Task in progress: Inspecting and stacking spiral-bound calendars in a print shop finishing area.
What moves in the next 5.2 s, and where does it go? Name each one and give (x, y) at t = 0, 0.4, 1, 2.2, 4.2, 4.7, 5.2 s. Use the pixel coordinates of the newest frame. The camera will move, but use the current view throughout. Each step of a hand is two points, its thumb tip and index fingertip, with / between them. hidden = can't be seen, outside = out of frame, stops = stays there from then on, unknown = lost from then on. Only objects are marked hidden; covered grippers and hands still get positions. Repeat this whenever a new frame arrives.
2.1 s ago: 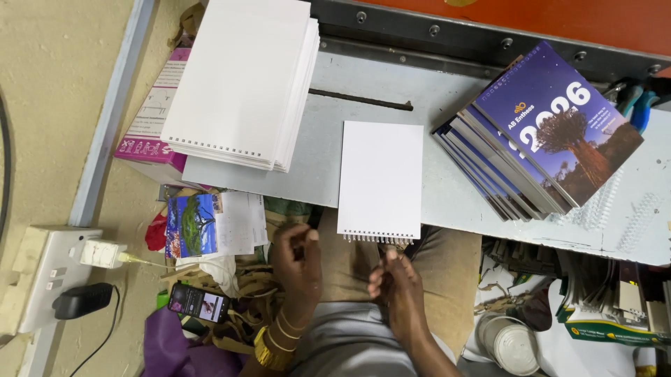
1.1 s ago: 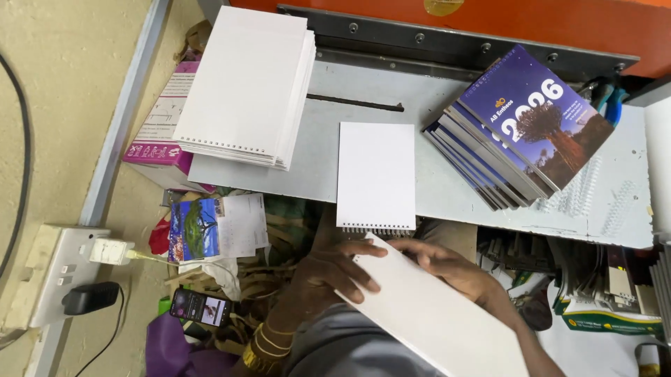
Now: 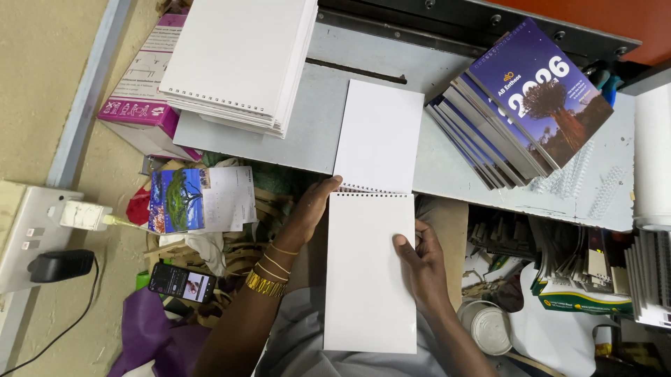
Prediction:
white-backed calendar page set with wire: (380, 136) (380, 134) (383, 137) (420, 175) hidden hidden hidden
white punched backing card: (370, 272) (370, 268) (360, 271) (407, 226) hidden hidden hidden
left hand: (342, 174)/(343, 175) (347, 170)/(341, 176) (343, 177)/(333, 203) (408, 234)/(408, 226) (442, 268)/(453, 265) (406, 254)/(414, 247) (414, 249)/(419, 246)
right hand: (399, 234)/(401, 219) (399, 232)/(402, 219) (396, 226)/(397, 217) (436, 237)/(443, 211) (553, 366)/(562, 368) (561, 159)/(580, 133) (565, 152)/(572, 135)

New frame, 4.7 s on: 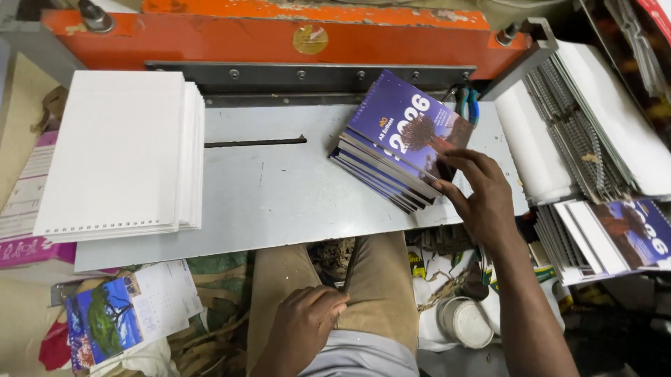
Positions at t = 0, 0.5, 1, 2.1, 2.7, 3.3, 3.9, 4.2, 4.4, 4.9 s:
purple 2026 calendar page set: (410, 124) (412, 122) (413, 124) (409, 124) (414, 118) (338, 216) (326, 213) (322, 216) (290, 199) (289, 212)
left hand: (343, 305)/(349, 294) (350, 296)/(354, 292) (351, 305)/(355, 298) (352, 309)/(356, 301) (349, 264)/(355, 248) (305, 224)/(303, 214) (303, 221)/(298, 215) (307, 222)/(298, 217) (300, 214)/(288, 209) (279, 261)/(284, 260)
right hand: (439, 182)/(445, 158) (440, 175)/(441, 159) (445, 173)/(443, 159) (438, 179)/(437, 161) (483, 97)/(480, 107) (346, 222)/(340, 190) (330, 221)/(332, 216) (330, 224)/(332, 217) (335, 234)/(333, 224) (367, 234)/(357, 229)

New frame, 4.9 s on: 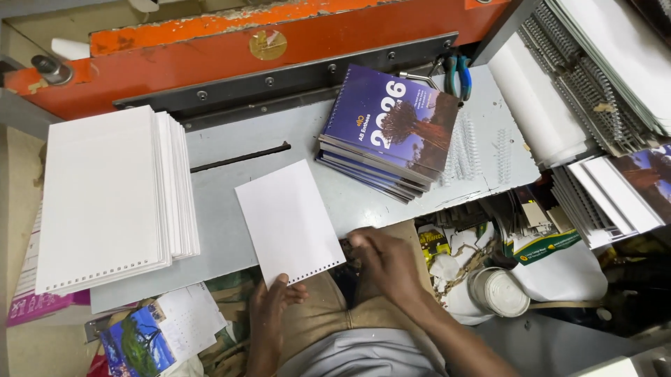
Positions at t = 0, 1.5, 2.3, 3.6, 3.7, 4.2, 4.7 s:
purple 2026 calendar page set: (289, 222) (284, 222) (281, 226) (280, 227) (281, 230) (275, 225) (275, 225)
white binding wire: hidden hidden (328, 271) (301, 279) (301, 282) (302, 274) (302, 274)
left hand: (283, 274)/(291, 271) (280, 272)/(289, 277) (255, 282)/(292, 281) (270, 281)/(277, 283) (271, 279)/(280, 288) (247, 283)/(256, 286) (159, 271)/(154, 262)
right hand: (364, 237)/(355, 232) (498, 146)/(514, 146) (340, 270)/(339, 257) (319, 268)/(319, 270) (316, 269)/(317, 270) (335, 268)/(323, 277) (324, 300)/(317, 307)

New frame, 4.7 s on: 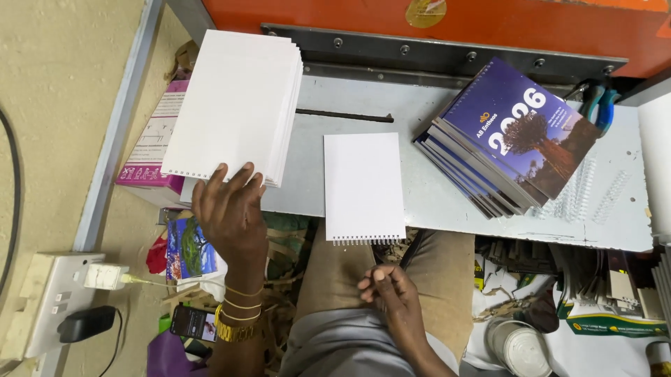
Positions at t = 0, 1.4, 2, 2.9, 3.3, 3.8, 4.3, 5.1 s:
purple 2026 calendar page set: (364, 186) (361, 195) (364, 186) (370, 203) (394, 273) (427, 318) (495, 322) outside
white punched backing card: (231, 105) (369, 328) (368, 325) (369, 323) (382, 315) (420, 324) (501, 325) outside
white binding wire: (367, 241) (364, 242) (368, 234) (372, 242) (395, 271) (409, 317) outside hidden
left hand: (258, 186)/(258, 177) (340, 224)/(347, 228) (337, 226)/(344, 237) (331, 227)/(337, 256) (368, 282)/(365, 293) (414, 320)/(404, 290) outside (378, 261)/(389, 252)
right hand: (380, 274)/(367, 278) (391, 269)/(389, 261) (391, 265)/(390, 259) (410, 248)/(403, 243) (429, 282)/(463, 258) (434, 329)/(440, 297) outside/(499, 367) unknown

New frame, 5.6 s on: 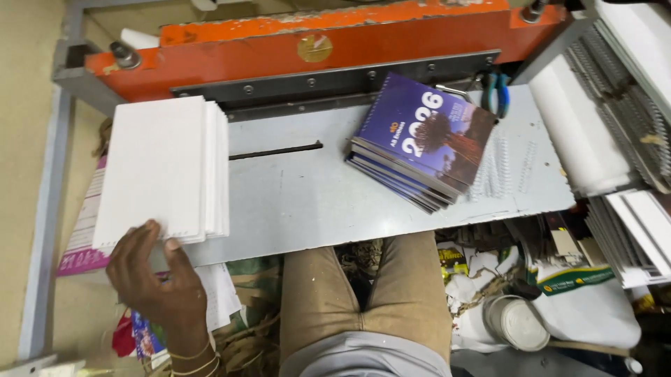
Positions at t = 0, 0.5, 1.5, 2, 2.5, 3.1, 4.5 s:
purple 2026 calendar page set: (428, 129) (428, 129) (425, 123) (430, 123) (366, 221) (347, 225) (310, 219)
left hand: (167, 240)/(156, 230) (191, 243)/(175, 226) (269, 262)/(279, 257) (301, 255)/(303, 243) (319, 234)/(328, 222) (321, 222)/(317, 222) (292, 266)/(297, 270)

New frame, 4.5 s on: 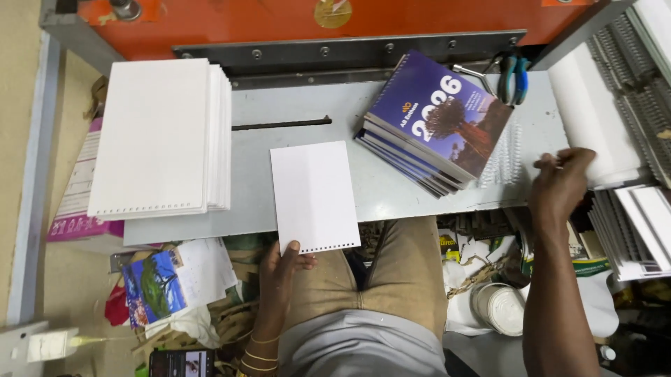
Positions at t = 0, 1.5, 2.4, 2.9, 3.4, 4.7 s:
white punched backing card: (151, 136) (151, 136) (151, 136) (300, 249) (409, 302) (325, 317)
white binding wire: (547, 168) (318, 244) (332, 238) (332, 238) (332, 238) (328, 233)
left hand: (295, 243)/(299, 247) (289, 245)/(290, 241) (204, 220)/(169, 205) (191, 314)/(200, 301) (289, 261)/(293, 250) (289, 226)/(294, 247)
right hand: (545, 156)/(555, 158) (338, 236)/(339, 240) (362, 261)/(355, 270) (387, 224)/(360, 237) (411, 235)/(406, 227) (328, 250)/(336, 247)

